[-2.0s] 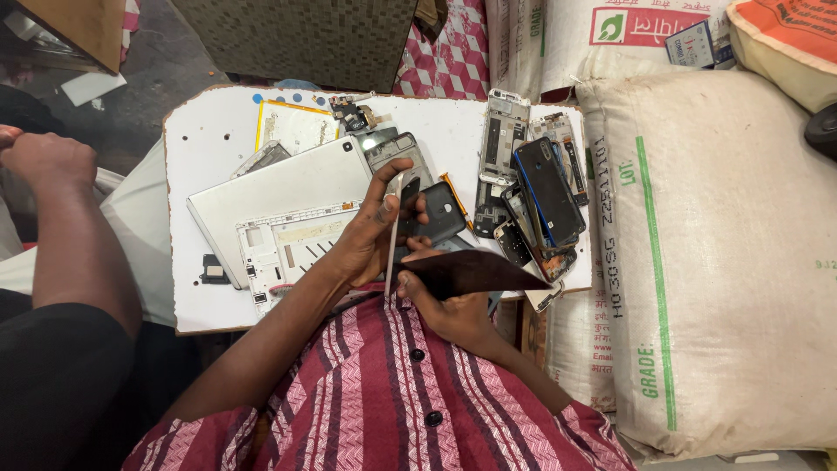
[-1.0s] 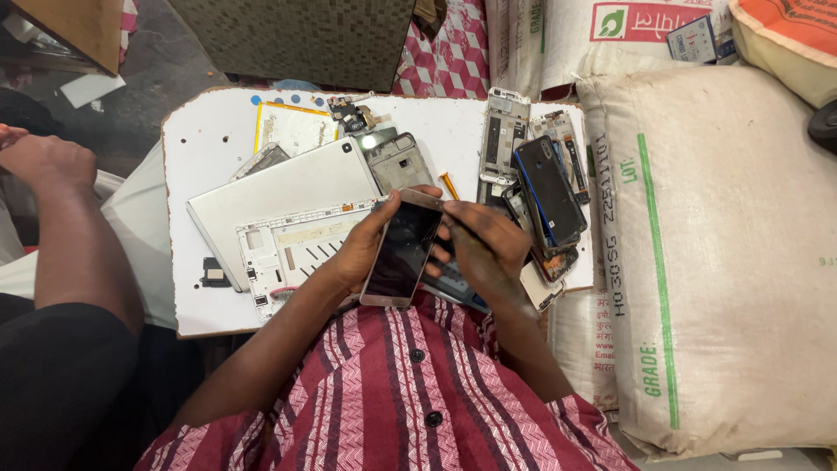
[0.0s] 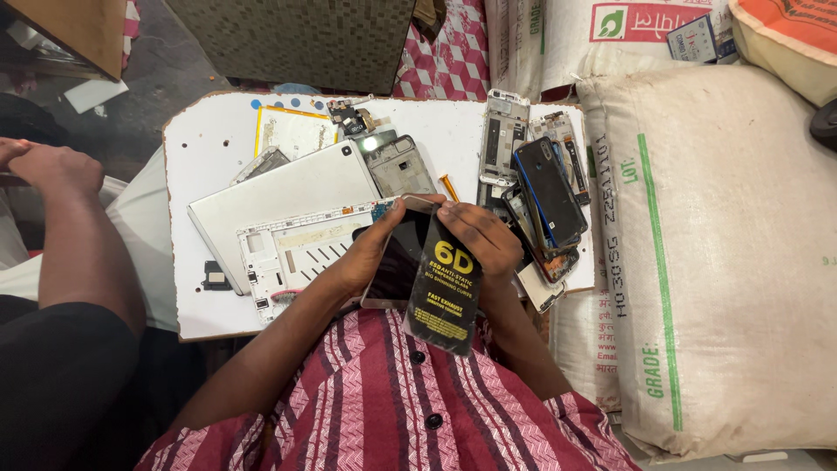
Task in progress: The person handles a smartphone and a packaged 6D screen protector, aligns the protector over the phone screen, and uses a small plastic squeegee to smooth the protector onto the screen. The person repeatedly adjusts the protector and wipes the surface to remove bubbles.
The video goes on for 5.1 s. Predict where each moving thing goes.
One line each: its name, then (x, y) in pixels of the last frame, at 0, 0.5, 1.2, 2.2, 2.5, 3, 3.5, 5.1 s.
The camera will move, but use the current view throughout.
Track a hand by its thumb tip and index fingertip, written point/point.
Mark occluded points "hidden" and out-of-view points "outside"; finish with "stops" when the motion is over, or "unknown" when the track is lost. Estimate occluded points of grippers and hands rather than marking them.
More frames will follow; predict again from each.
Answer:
gold smartphone with exposed back: (402, 253) (401, 252) (399, 254) (403, 252) (403, 253) (403, 253) (403, 255) (362, 260)
black 6D screen protector: (446, 283) (447, 285) (441, 279) (469, 276) (474, 279) (475, 274) (472, 274) (387, 171)
left hand: (398, 197)/(441, 201) (398, 197)/(440, 201) (403, 202)/(441, 202) (404, 198)/(444, 205) (402, 199)/(442, 206) (399, 197)/(442, 207) (400, 195)/(441, 202) (370, 222)/(368, 214)
right hand: (439, 230)/(441, 207) (437, 229)/(440, 206) (433, 229)/(439, 206) (430, 232)/(447, 204) (429, 236)/(447, 204) (428, 239)/(447, 204) (431, 233)/(445, 203) (644, 165)/(653, 159)

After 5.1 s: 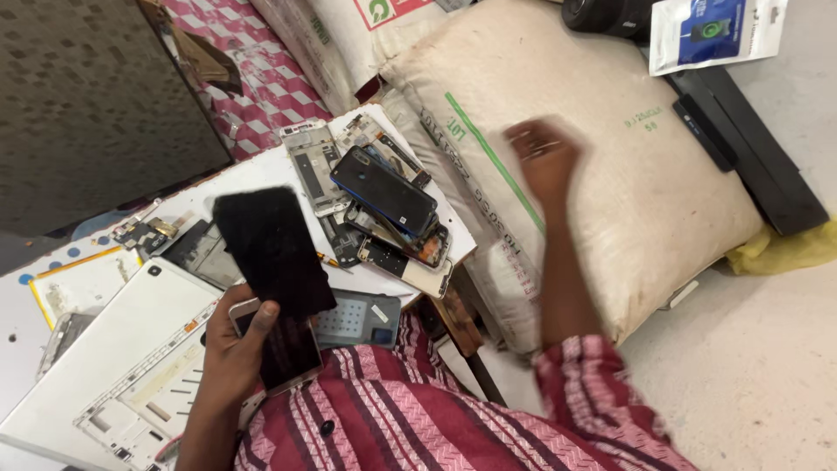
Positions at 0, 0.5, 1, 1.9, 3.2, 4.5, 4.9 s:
gold smartphone with exposed back: (279, 347) (315, 320) (312, 324) (306, 312) (289, 303) stops
black 6D screen protector: (273, 251) (340, 230) (356, 233) (342, 226) (390, 219) (388, 245) (388, 242)
left hand: (272, 307)/(271, 299) (318, 275)/(319, 265) (326, 279)/(332, 271) (317, 273)/(321, 264) (278, 268)/(281, 243) (270, 260)/(286, 242) (272, 259)/(289, 242)
right hand: (508, 159)/(513, 152) (736, 176)/(766, 172) unknown

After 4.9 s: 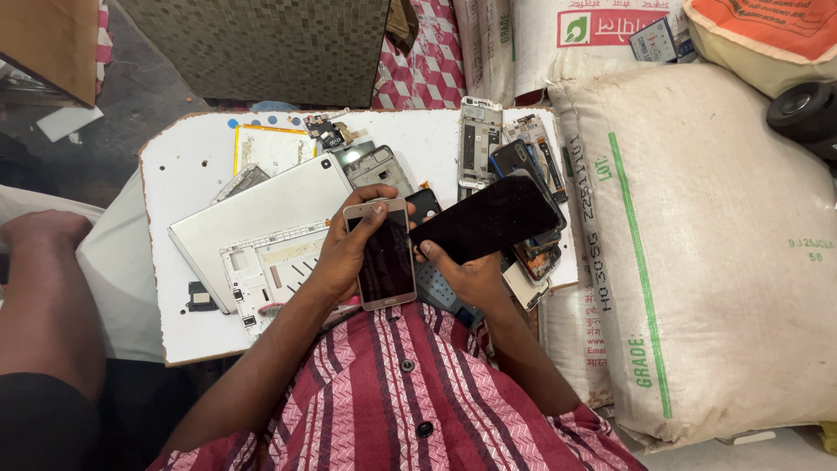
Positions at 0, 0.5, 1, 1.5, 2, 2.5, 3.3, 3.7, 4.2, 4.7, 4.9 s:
black 6D screen protector: (485, 220) (479, 210) (471, 199) (456, 203) (460, 230) (468, 220) (452, 233) (441, 235) (448, 234) (454, 234) (447, 242)
left hand: (379, 204)/(393, 193) (383, 207)/(395, 196) (389, 210)/(394, 201) (391, 207)/(393, 201) (374, 186)/(378, 182) (381, 196)/(383, 191) (378, 197)/(383, 193) stops
right hand: (425, 242)/(423, 233) (420, 238)/(423, 233) (420, 239)/(423, 235) (419, 241)/(421, 238) (415, 248)/(427, 239) (419, 237)/(420, 235) (412, 240)/(412, 234) (407, 241)/(407, 234) (408, 242)/(407, 240) (409, 239)/(406, 235) (406, 239)/(405, 232)

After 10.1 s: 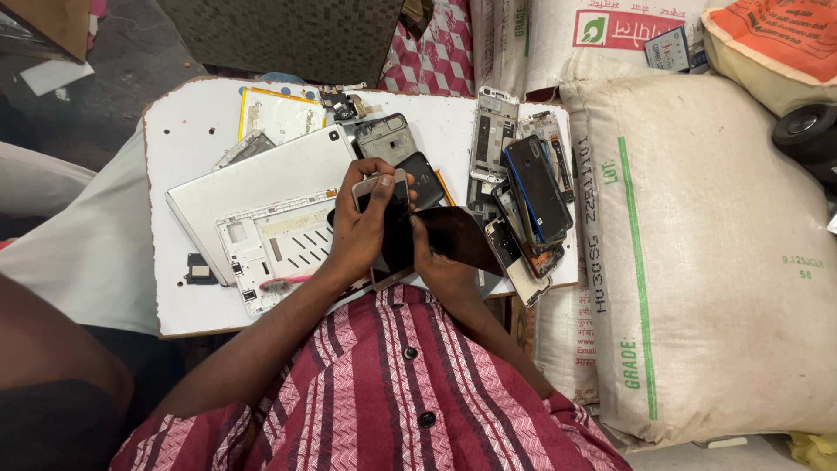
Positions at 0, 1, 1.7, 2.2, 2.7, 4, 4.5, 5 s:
gold smartphone with exposed back: (388, 230) (386, 230) (383, 227) (380, 221) (376, 220) (424, 207) (402, 213) (360, 226)
black 6D screen protector: (456, 238) (452, 221) (455, 222) (463, 224) (505, 213) (575, 210) (553, 349) (503, 345)
left hand: (388, 174)/(393, 171) (384, 174)/(389, 171) (379, 169)/(382, 166) (376, 168)/(378, 166) (356, 162)/(361, 157) (362, 193)/(378, 182) (330, 178)/(370, 165) (281, 183)/(353, 147)
right hand: (413, 222)/(414, 219) (411, 225)/(416, 220) (414, 236)/(424, 225) (416, 239)/(426, 234) (460, 222)/(456, 197) (495, 202)/(501, 197) (467, 253)/(482, 244) (449, 280)/(467, 254)

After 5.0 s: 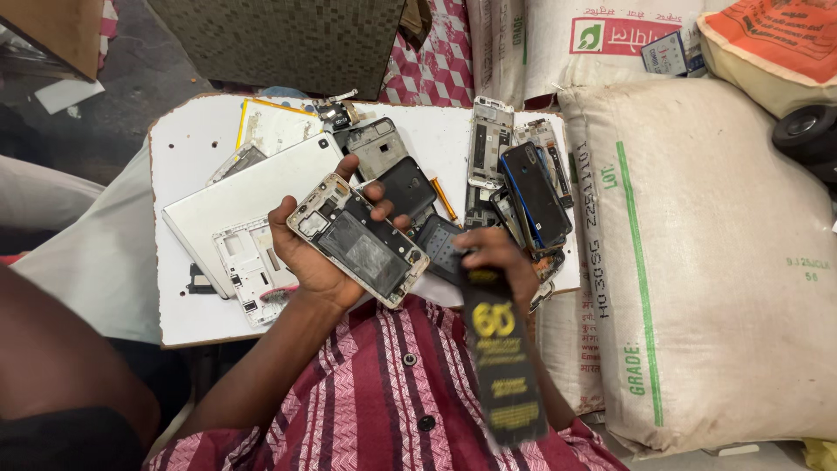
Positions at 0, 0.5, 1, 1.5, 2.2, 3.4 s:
gold smartphone with exposed back: (357, 241) (354, 243) (359, 246) (368, 254) (370, 258) (332, 243)
black 6D screen protector: (501, 356) (503, 212) (499, 205) (477, 210) (420, 198) hidden
left hand: (280, 201)/(349, 164) (260, 197)/(357, 174) (283, 199)/(355, 184) (297, 197)/(370, 197) (341, 200)/(393, 206) (295, 181)/(346, 189)
right hand: (446, 292)/(463, 265) (448, 263)/(444, 267) (444, 254)/(439, 257) (432, 260)/(426, 263) (408, 247)/(433, 252) (82, 79)/(97, 52)

